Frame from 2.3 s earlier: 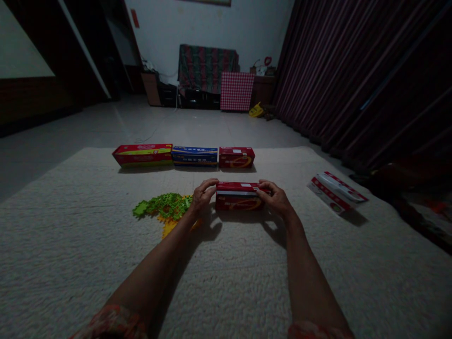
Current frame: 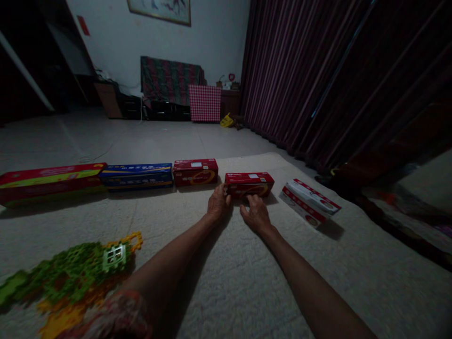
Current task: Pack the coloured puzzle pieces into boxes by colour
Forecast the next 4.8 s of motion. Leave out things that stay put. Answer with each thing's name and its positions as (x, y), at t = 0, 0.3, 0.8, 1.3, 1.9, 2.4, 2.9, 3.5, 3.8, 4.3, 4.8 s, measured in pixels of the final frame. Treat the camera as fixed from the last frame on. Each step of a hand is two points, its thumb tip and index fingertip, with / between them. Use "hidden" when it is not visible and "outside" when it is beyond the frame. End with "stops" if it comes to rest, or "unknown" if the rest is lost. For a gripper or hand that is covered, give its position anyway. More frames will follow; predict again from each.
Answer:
red cardboard box: (249, 185) (249, 179) (245, 172) stops
red cardboard box: (196, 172) (196, 172) (196, 172) (196, 171) (198, 171) (200, 176) (200, 176) (199, 177) (201, 179) (193, 199) (184, 225)
left hand: (227, 196)/(227, 186) (231, 192)/(230, 193) (228, 186)/(228, 185) (187, 180)/(191, 168) (186, 179)/(187, 169) (185, 183)/(187, 174) (187, 184)/(188, 174) (184, 184)/(187, 175) (185, 185)/(187, 176) (157, 210)/(164, 193) (134, 279)/(142, 270)
right hand: (243, 205)/(244, 199) (248, 194)/(249, 193) (242, 186)/(244, 184) (221, 186)/(216, 178) (212, 188)/(212, 178) (213, 191)/(217, 185) (208, 189)/(220, 168) (208, 188)/(219, 174) (207, 191)/(220, 172) (199, 217)/(215, 187) (185, 253)/(211, 214)

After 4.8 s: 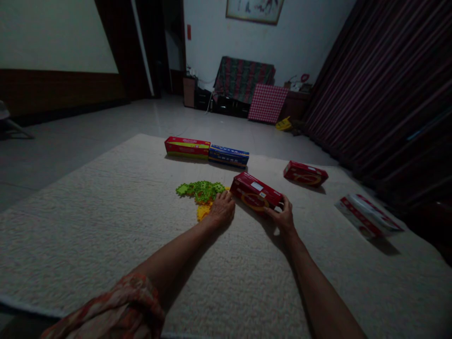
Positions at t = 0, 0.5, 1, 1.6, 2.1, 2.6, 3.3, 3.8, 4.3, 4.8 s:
red cardboard box: (257, 194) (256, 188) (250, 191) (245, 191) stops
left hand: (234, 208)/(234, 207) (228, 201)/(229, 203) (222, 195)/(224, 198) (223, 184)/(226, 180) (226, 186)/(227, 184) (227, 188)/(228, 184) (229, 190)/(231, 185) (230, 192)/(232, 189) (233, 190)/(232, 189) (232, 189)/(237, 182)
right hand: (263, 206)/(279, 193) (261, 200)/(277, 190) (261, 202)/(277, 190) (261, 203)/(270, 188) (265, 197)/(267, 187) (268, 196)/(266, 187) (265, 197)/(264, 186) (262, 198)/(257, 190) (261, 195)/(259, 191) (263, 187)/(258, 183)

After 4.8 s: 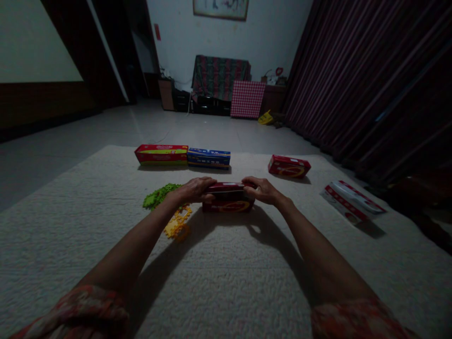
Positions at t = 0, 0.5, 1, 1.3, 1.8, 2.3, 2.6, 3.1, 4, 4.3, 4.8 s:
red cardboard box: (227, 198) (227, 198) (226, 198) (227, 198) (227, 198) (226, 197) (226, 197) (227, 197) (210, 178) (204, 176) (198, 172)
bunch of red puzzle pieces: hidden (226, 198) (226, 198) (226, 198) (226, 198) (226, 198) (226, 198) (225, 198) (205, 185) (199, 191) (196, 193)
left hand: (213, 196)/(217, 187) (208, 170)/(203, 160) (211, 177)/(212, 180) (220, 187)/(219, 177) (200, 184)/(211, 177) (200, 187)/(206, 182) (211, 187)/(208, 182) (204, 190)/(209, 183) (184, 182)/(188, 170) (179, 183)/(181, 174) (173, 183)/(172, 174)
right hand: (246, 189)/(240, 184) (250, 182)/(247, 181) (243, 192)/(237, 185) (233, 192)/(225, 186) (231, 193)/(226, 189) (246, 191)/(243, 182) (247, 193)/(246, 185) (247, 194)/(245, 180) (231, 190)/(232, 175) (226, 190)/(227, 179) (221, 188)/(222, 177)

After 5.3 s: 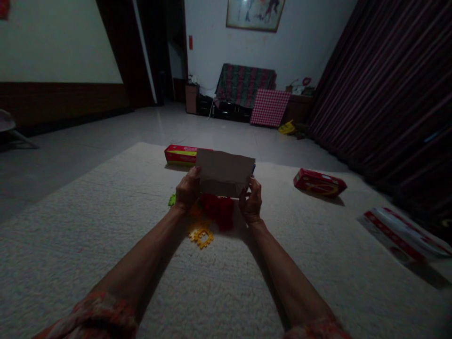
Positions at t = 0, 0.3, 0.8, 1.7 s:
red cardboard box: (224, 174) (225, 168) (265, 200) (272, 217)
left hand: (198, 179)/(198, 169) (198, 174)/(201, 162) (239, 191)/(244, 179) (236, 192)/(237, 185)
right hand: (246, 190)/(248, 178) (246, 185)/(248, 172) (290, 203)/(289, 186) (316, 210)/(314, 207)

